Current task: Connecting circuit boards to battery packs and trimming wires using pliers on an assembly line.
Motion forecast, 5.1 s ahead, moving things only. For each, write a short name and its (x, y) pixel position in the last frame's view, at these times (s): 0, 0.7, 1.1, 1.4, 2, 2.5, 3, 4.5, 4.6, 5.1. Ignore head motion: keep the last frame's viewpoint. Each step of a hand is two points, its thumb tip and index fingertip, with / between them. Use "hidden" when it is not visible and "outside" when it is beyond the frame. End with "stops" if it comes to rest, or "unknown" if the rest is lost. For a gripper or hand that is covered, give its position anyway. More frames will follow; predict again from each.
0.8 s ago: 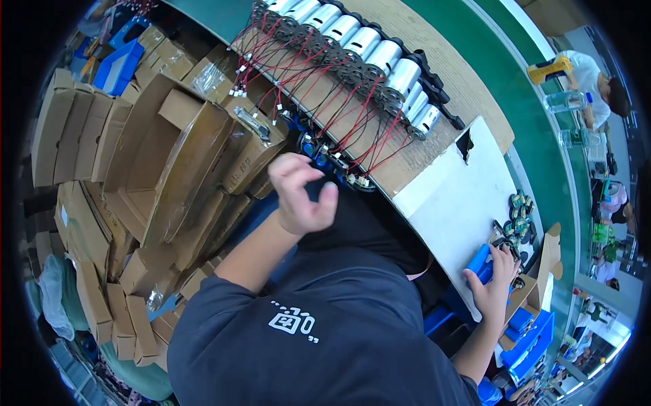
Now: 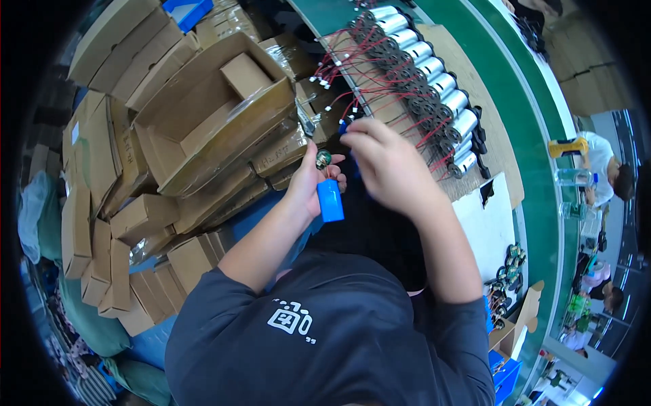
blue battery pack with wired round circuit board: (330, 199) (332, 170) (338, 162) (345, 152) (349, 148) (343, 148) (337, 148) (332, 150) (334, 147) (343, 141)
left hand: (311, 141)/(341, 156) (322, 106)/(347, 120) (324, 102)/(349, 113) (328, 99)/(354, 100) (331, 99)/(352, 96) (333, 96)/(355, 92) (335, 98)/(356, 94) (333, 105)/(356, 106) (335, 105)/(355, 105) (332, 125)/(334, 118)
right hand: (354, 166)/(345, 141) (354, 113)/(354, 110) (355, 112)/(356, 106) (355, 113)/(358, 106) (357, 116)/(361, 108) (358, 119)/(359, 112) (358, 119)/(359, 113) (350, 119)/(363, 111) (350, 122)/(362, 113) (409, 157)/(419, 144)

